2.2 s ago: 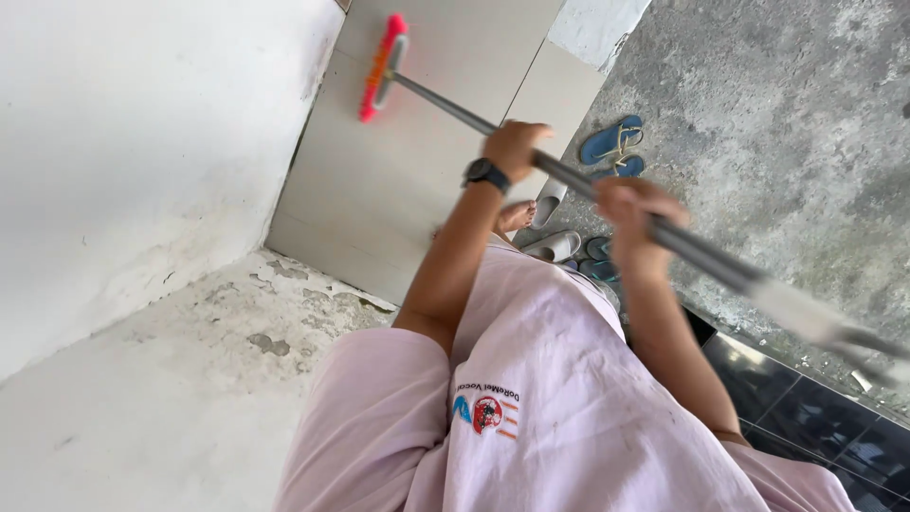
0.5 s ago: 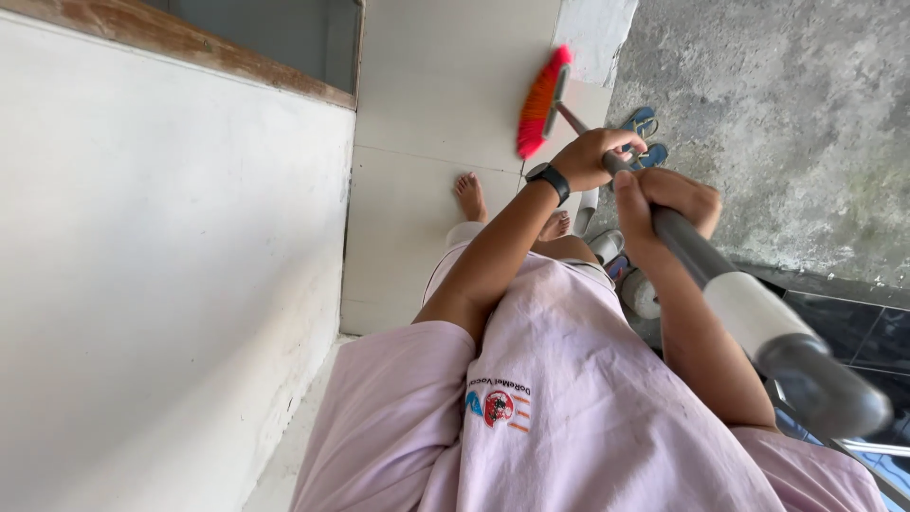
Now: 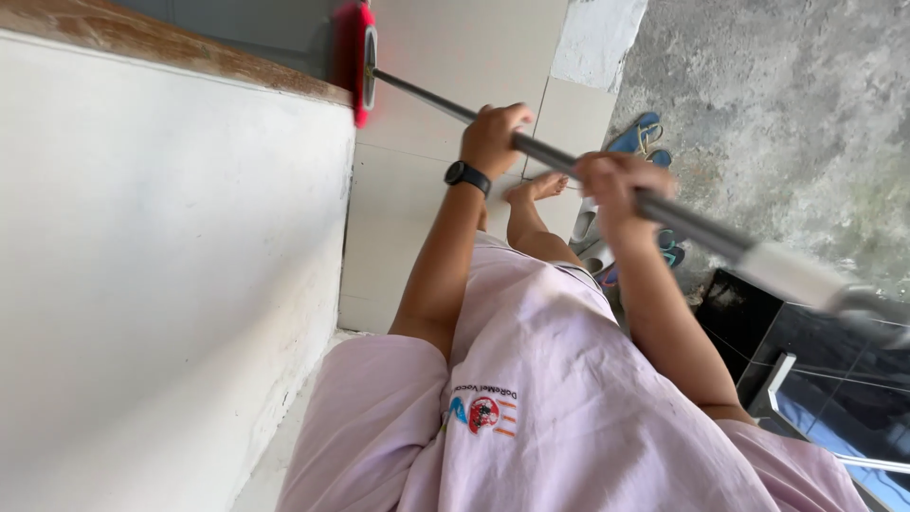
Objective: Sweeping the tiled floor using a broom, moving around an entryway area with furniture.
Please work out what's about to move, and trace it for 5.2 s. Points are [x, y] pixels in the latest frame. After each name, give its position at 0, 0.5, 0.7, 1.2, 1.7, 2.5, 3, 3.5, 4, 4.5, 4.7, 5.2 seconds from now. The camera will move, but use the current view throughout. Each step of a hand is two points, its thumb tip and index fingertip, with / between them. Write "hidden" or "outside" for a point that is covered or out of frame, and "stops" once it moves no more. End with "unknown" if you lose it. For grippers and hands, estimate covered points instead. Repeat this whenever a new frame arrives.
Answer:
broom with gray handle and pink-orange bristles: [529, 145] [558, 122] [537, 127] [528, 110] [546, 117] [559, 100] [552, 104] [509, 0] [546, 54] [777, 116] [775, 151] [722, 164]
left hand: [532, 129]/[537, 120] [551, 117]/[561, 106] [525, 126]/[537, 114] [532, 99]/[537, 94] [536, 113]/[548, 103] [546, 100]/[565, 87] [543, 99]/[554, 91] outside [553, 49]/[540, 48] [795, 123]/[760, 111] [785, 160]/[735, 149] [725, 160]/[698, 166]
right hand: [612, 162]/[615, 198] [671, 134]/[672, 179] [594, 134]/[585, 160] [609, 117]/[615, 162] [613, 139]/[609, 172] [650, 125]/[649, 172] [603, 114]/[592, 137] [553, 21]/[543, 44] [569, 78]/[565, 89] [802, 144]/[802, 172] outside/[902, 275] [749, 207]/[770, 222]

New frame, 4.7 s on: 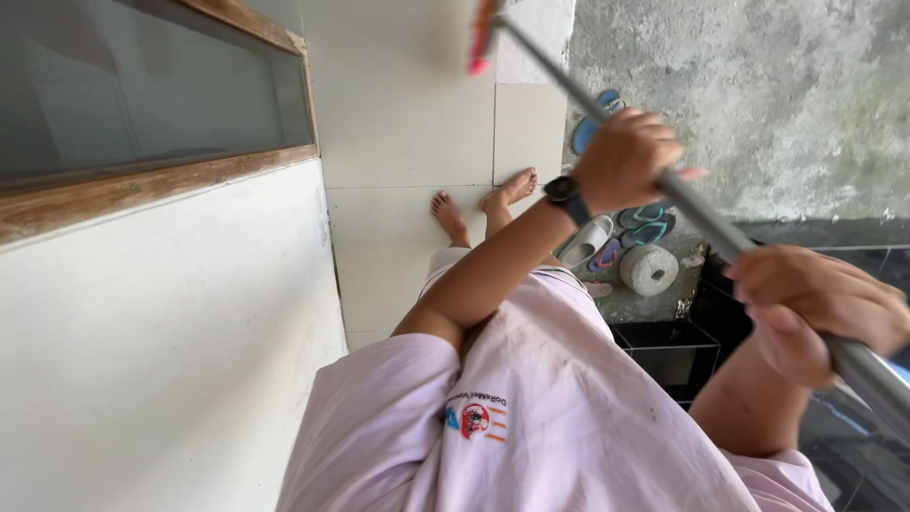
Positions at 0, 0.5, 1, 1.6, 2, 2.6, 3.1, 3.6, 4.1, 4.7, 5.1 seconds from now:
broom with gray handle and pink-orange bristles: [677, 191] [643, 194] [587, 221] [645, 212] [608, 230] [601, 204] [577, 96] [642, 36] outside outside outside
left hand: [701, 181]/[657, 172] [656, 176]/[634, 184] [590, 201]/[565, 210] [658, 195]/[637, 196] [609, 203]/[581, 214] [616, 180]/[597, 185] [572, 85]/[547, 105] [653, 44]/[626, 55] outside/[622, 17] outside outside
right hand: [781, 299]/[789, 324] [657, 255]/[680, 266] [669, 290]/[684, 309] [631, 280]/[657, 289] [693, 315]/[699, 331] [603, 270]/[621, 279] [687, 127]/[697, 156] [679, 50]/[689, 72] outside outside outside

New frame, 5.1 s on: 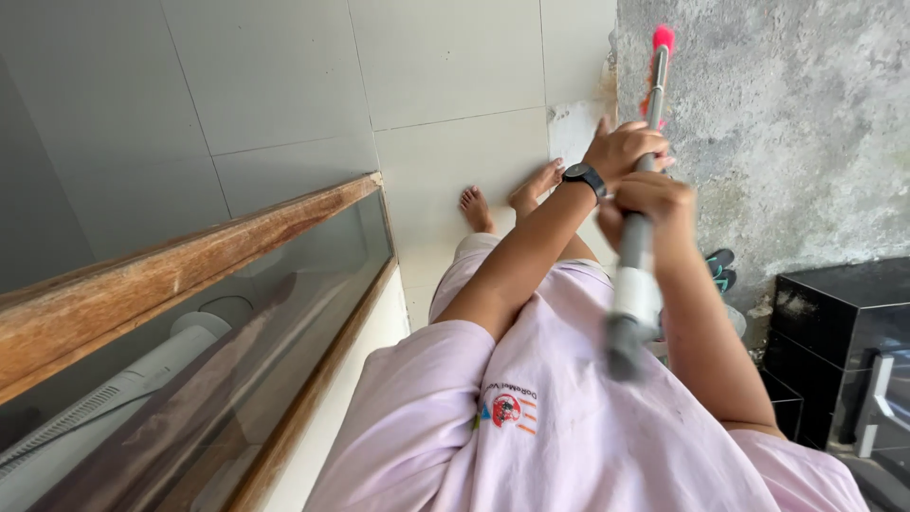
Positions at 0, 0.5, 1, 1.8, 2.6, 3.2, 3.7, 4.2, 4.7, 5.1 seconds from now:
broom with gray handle and pink-orange bristles: [646, 164] [512, 118] [625, 100] [646, 98] outside outside outside outside outside outside
left hand: [664, 164]/[653, 157] [508, 105]/[498, 112] [639, 90]/[627, 100] [646, 94]/[624, 110] outside/[746, 17] outside outside outside outside outside
right hand: [611, 204]/[622, 208] [572, 129]/[563, 140] [644, 117]/[651, 128] [774, 97]/[787, 131] outside outside outside outside outside outside

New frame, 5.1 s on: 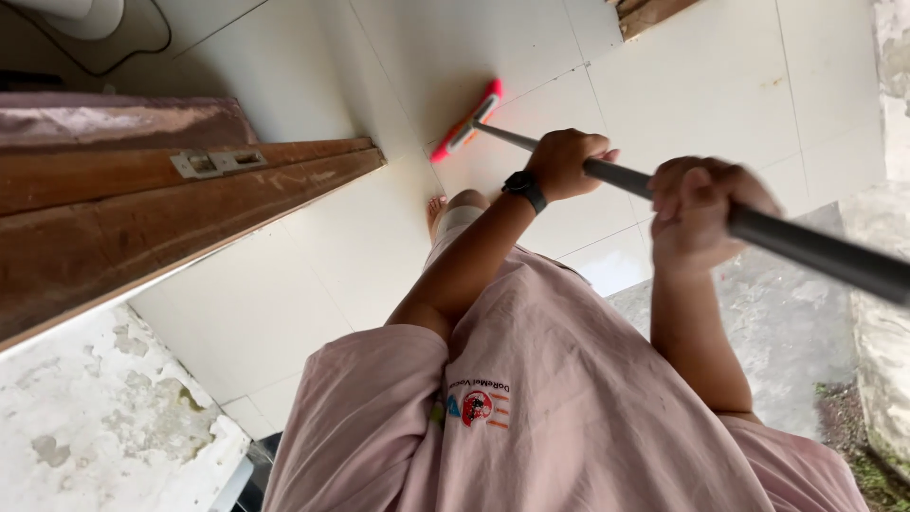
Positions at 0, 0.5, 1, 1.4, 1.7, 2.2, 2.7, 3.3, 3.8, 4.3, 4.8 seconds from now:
broom with gray handle and pink-orange bristles: [600, 169] [522, 111] [672, 90] [557, 40] [644, 37] outside outside [885, 11] outside outside outside
left hand: [618, 152]/[596, 163] [522, 84]/[512, 93] [692, 95]/[657, 115] [565, 40]/[549, 54] [652, 50]/[623, 64] [738, 12]/[706, 30] outside [873, 46]/[832, 58] outside/[753, 3] outside outside
right hand: [704, 167]/[702, 210] [567, 137]/[564, 161] [805, 54]/[788, 92] [634, 40]/[623, 80] [801, 39]/[767, 73] outside outside outside outside outside outside

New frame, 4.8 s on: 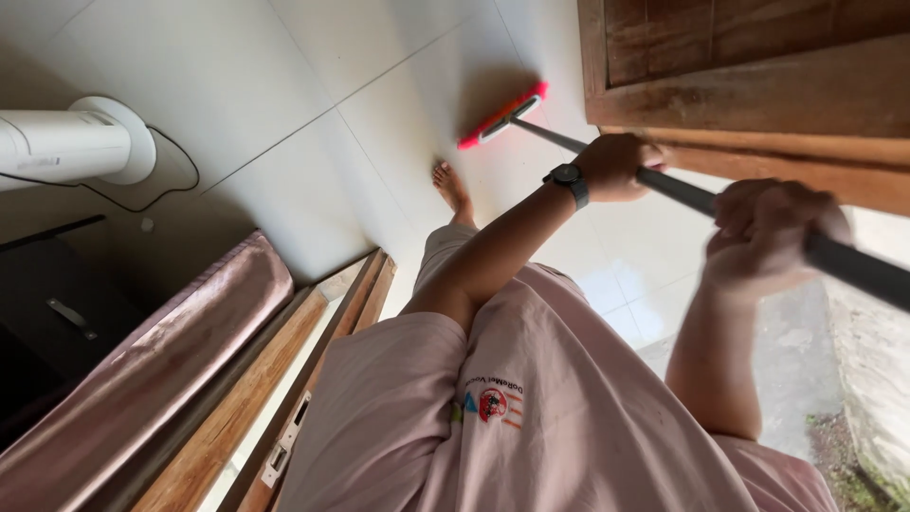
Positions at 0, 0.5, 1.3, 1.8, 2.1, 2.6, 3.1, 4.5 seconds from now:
broom with gray handle and pink-orange bristles: [653, 179] [573, 117] [492, 96] [389, 189] [368, 177] [333, 142] [331, 167] [261, 230]
left hand: [667, 174]/[658, 176] [583, 101]/[567, 105] [517, 79]/[494, 81] [418, 159]/[409, 182] [391, 141]/[389, 156] [352, 122]/[354, 129] [349, 139]/[351, 141] [275, 192]/[294, 204]
right hand: [803, 211]/[784, 224] [649, 147]/[630, 166] [573, 133]/[572, 143] [418, 158]/[444, 174] [349, 193]/[396, 180] [367, 104]/[366, 116] [311, 178]/[340, 165] [204, 219]/[231, 220]

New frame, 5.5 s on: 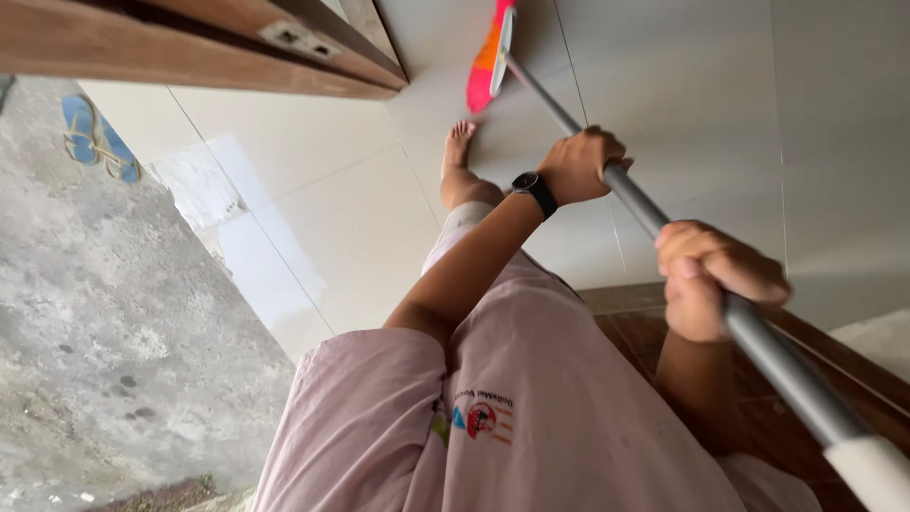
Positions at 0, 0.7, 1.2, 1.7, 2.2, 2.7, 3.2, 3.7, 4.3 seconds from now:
broom with gray handle and pink-orange bristles: [620, 182] [625, 207] [597, 203] [682, 199] [590, 103] [633, 96] outside [599, 16] outside
left hand: [624, 170]/[612, 173] [627, 191]/[613, 195] [593, 189]/[576, 194] [692, 189]/[666, 183] [565, 93]/[575, 89] [618, 109]/[640, 104] [534, 12]/outside [584, 45]/[608, 42] outside
right hand: [692, 246]/[705, 282] [705, 265]/[702, 280] [718, 255]/[719, 276] [722, 254]/[717, 282] [688, 156]/[669, 168] [673, 93]/[665, 139] [655, 16]/[630, 36] outside/[644, 9] outside

